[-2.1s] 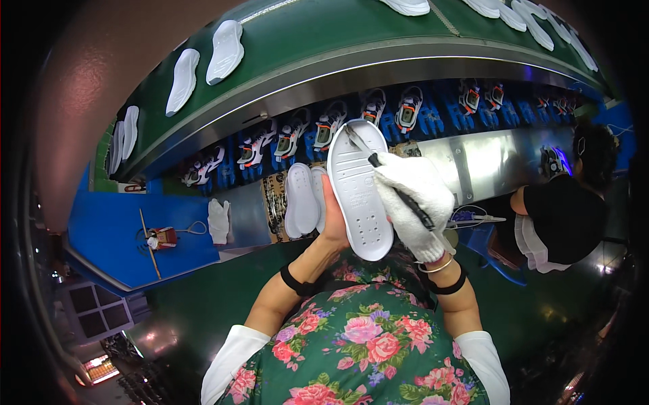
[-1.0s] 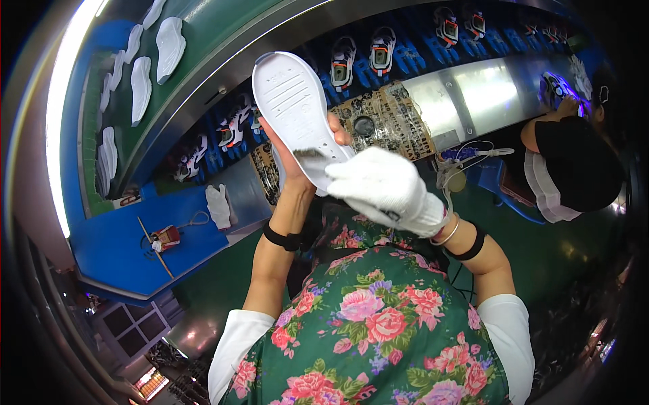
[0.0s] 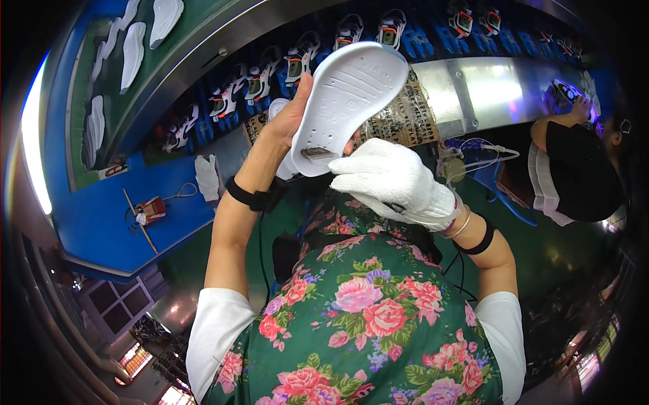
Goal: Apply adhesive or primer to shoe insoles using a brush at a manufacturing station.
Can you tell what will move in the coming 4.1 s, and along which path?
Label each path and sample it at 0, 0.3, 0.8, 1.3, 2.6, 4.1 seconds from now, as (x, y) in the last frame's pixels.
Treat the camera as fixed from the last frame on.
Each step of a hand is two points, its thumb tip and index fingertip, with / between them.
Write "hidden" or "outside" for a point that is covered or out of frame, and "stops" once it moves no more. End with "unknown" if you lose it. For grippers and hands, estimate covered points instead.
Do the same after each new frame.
black-handled glue brush: (340, 162) (392, 139) (397, 151) (417, 99) (385, 98) (370, 149)
white shoe sole: (340, 106) (335, 101) (354, 121) (366, 105) (339, 67) (383, 49)
left hand: (294, 71)/(365, 94) (300, 78)/(360, 87) (314, 110)/(350, 103) (323, 98)/(385, 87) (299, 70)/(363, 49) (334, 42)/(395, 46)
right hand: (354, 196)/(341, 189) (383, 153)/(382, 137) (392, 160)/(390, 145) (412, 121)/(411, 93) (391, 132)/(384, 117) (398, 181)/(388, 168)

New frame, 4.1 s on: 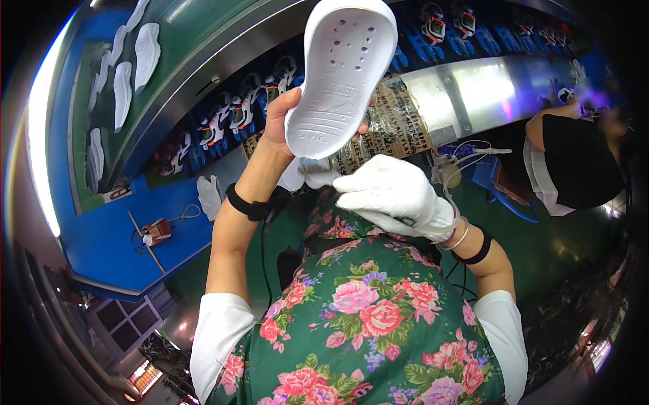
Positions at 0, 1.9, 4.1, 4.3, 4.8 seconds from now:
black-handled glue brush: (333, 179) (410, 128) (380, 94) (407, 124) (378, 131)
white shoe sole: hidden hidden (360, 99) (359, 98) (344, 83)
left hand: (289, 82)/(355, 71) outside (302, 91)/(365, 65) (302, 88)/(364, 66) (290, 78)/(369, 66)
right hand: (362, 206)/(348, 196) (408, 133)/(407, 120) (397, 128)/(391, 111) (408, 133)/(402, 116) (400, 167)/(394, 156)

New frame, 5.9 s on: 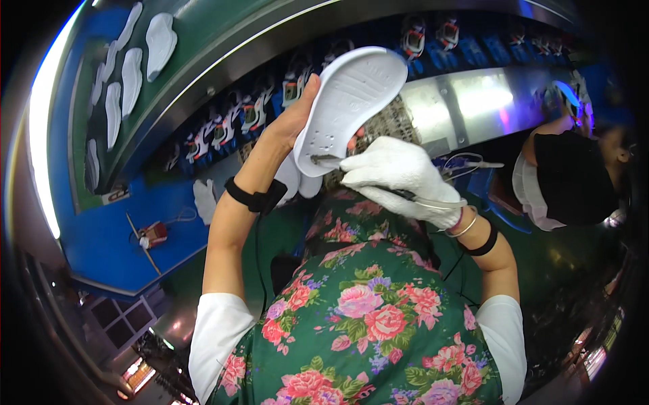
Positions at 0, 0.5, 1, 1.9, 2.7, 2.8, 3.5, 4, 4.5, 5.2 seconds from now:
black-handled glue brush: (355, 172) (398, 90) (393, 123) (357, 132) (370, 175) (360, 155) (362, 169) (352, 180) (374, 168) (408, 139)
white shoe sole: (343, 108) (251, 15) (344, 127) (348, 128) (318, 102) (317, 97) (343, 87) (360, 84) (347, 81) (292, 91)
left hand: (301, 72)/(365, 93) (219, 30)/(242, 1) (302, 132)/(352, 117) (317, 126)/(367, 113) (281, 104)/(343, 81) (282, 100)/(344, 82) (294, 87)/(365, 76) (308, 82)/(376, 78) (302, 79)/(366, 69) (240, 116)/(312, 74)
right hand: (361, 197)/(352, 191) (404, 94)/(403, 76) (388, 133)/(383, 110) (367, 161)/(359, 146) (361, 188)/(353, 176) (363, 177)/(355, 166) (369, 184)/(361, 176) (377, 212)/(361, 205) (376, 187)/(372, 175) (403, 156)/(400, 142)

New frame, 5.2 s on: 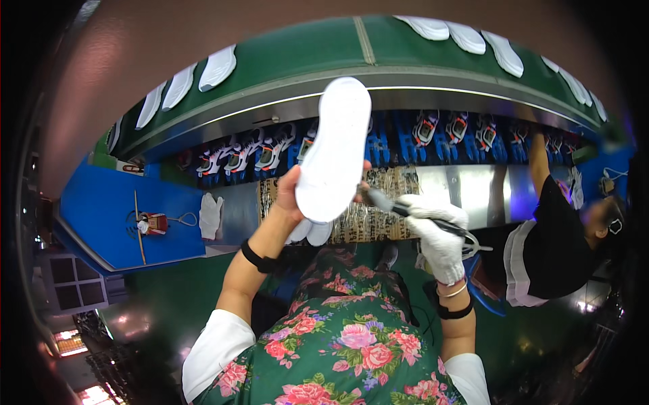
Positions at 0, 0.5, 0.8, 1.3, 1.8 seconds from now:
black-handled glue brush: (411, 212) (403, 217) (422, 221) (426, 226) (396, 198)
white shoe sole: (424, 27) (398, 38) (381, 46) (350, 63) (341, 184)
left hand: (292, 155)/(352, 141) (270, 62)/(309, 53) (423, 37)/(407, 24) (336, 84)/(323, 78) (336, 201)/(352, 187)
right hand: (403, 224)/(404, 212) (398, 222)/(398, 211) (421, 224)/(423, 213) (423, 227)/(425, 217) (396, 207)/(397, 188)

